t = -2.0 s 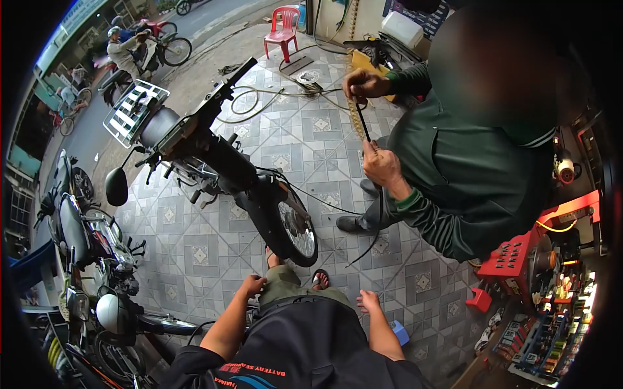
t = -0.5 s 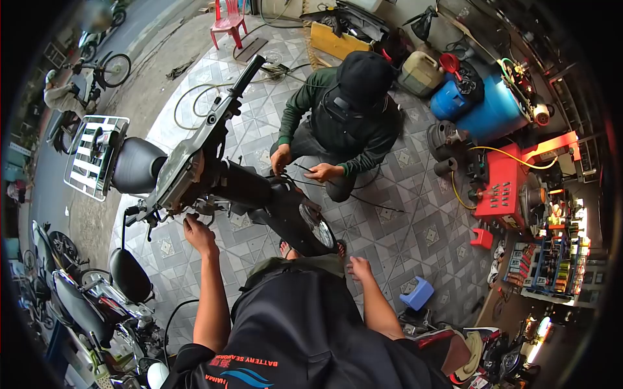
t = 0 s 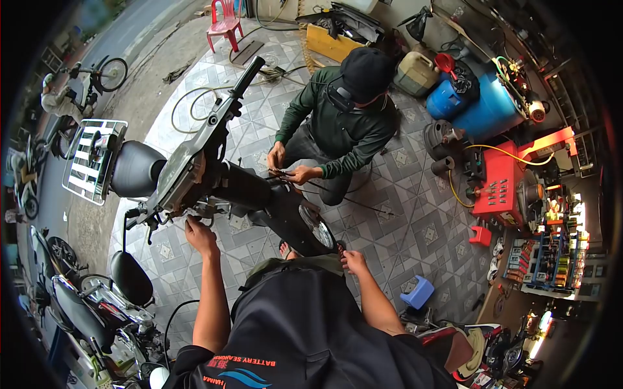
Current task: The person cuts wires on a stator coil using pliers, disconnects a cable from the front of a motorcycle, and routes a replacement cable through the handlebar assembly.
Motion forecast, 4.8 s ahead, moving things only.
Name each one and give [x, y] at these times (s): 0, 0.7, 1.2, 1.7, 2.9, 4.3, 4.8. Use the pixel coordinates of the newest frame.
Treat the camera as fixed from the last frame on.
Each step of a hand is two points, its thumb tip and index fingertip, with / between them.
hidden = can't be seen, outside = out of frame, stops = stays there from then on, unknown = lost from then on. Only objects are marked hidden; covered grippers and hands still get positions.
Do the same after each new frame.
left hand: [188, 216]/[198, 221] [189, 215]/[204, 226] [189, 215]/[206, 228] stops

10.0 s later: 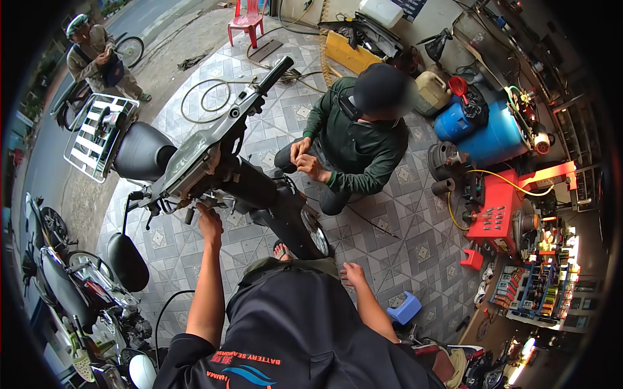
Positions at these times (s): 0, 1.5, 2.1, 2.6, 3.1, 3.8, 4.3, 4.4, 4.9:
thin metal control cable: [199, 203] [199, 202] [199, 202] [200, 203] [199, 203] [200, 203] [205, 210] [210, 217] [233, 246]
left hand: [197, 203]/[213, 220] [197, 203]/[212, 219] [197, 203]/[213, 219] [197, 203]/[212, 220] [197, 204]/[212, 221] [197, 204]/[213, 221] [202, 211]/[218, 230] [208, 219]/[224, 237] [240, 253]/[249, 278]
right hand: [344, 263]/[343, 265] [344, 263]/[343, 265] [345, 263]/[345, 265] [345, 265]/[344, 267] [344, 266]/[343, 268] [345, 265]/[343, 267] [345, 264]/[344, 267] [343, 261]/[342, 264] [250, 240]/[254, 235]

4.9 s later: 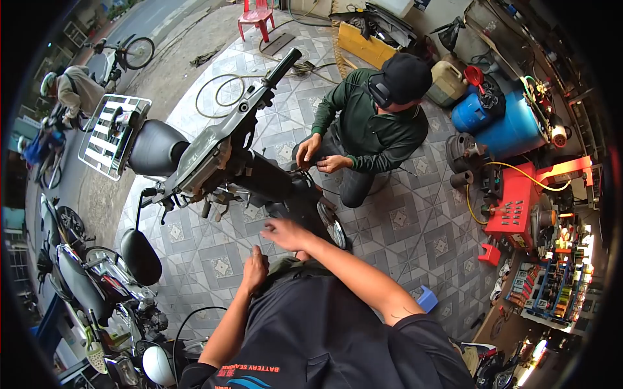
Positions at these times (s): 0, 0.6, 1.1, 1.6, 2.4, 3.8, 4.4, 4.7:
thin metal control cable: [247, 239] [250, 243] [240, 238] [236, 249] [232, 253] [231, 241] [234, 241] [235, 236]
left hand: [254, 246]/[263, 271] [265, 252]/[264, 244] [211, 203]/[220, 211] [204, 206]/[211, 212] [203, 208]/[209, 220] [200, 203]/[208, 213] stops
right hand: [263, 233]/[268, 228] [251, 233]/[259, 237] [254, 244]/[264, 249] [260, 260]/[263, 255] [253, 263]/[266, 265] [255, 253]/[268, 256] [259, 253]/[272, 255] [266, 254]/[274, 255]

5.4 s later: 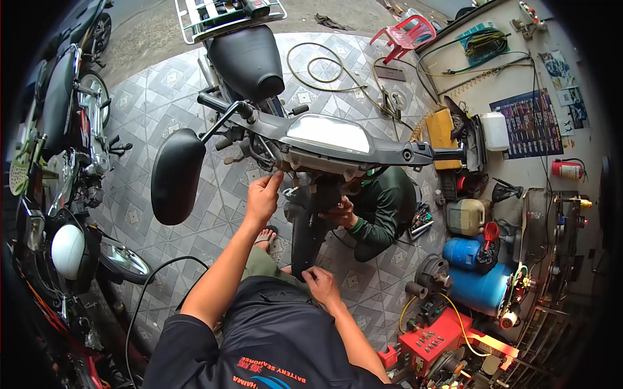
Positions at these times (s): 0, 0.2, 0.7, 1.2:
left hand: [279, 174]/[277, 189] [282, 171]/[280, 186] [277, 181]/[269, 199] [275, 168]/[275, 181]

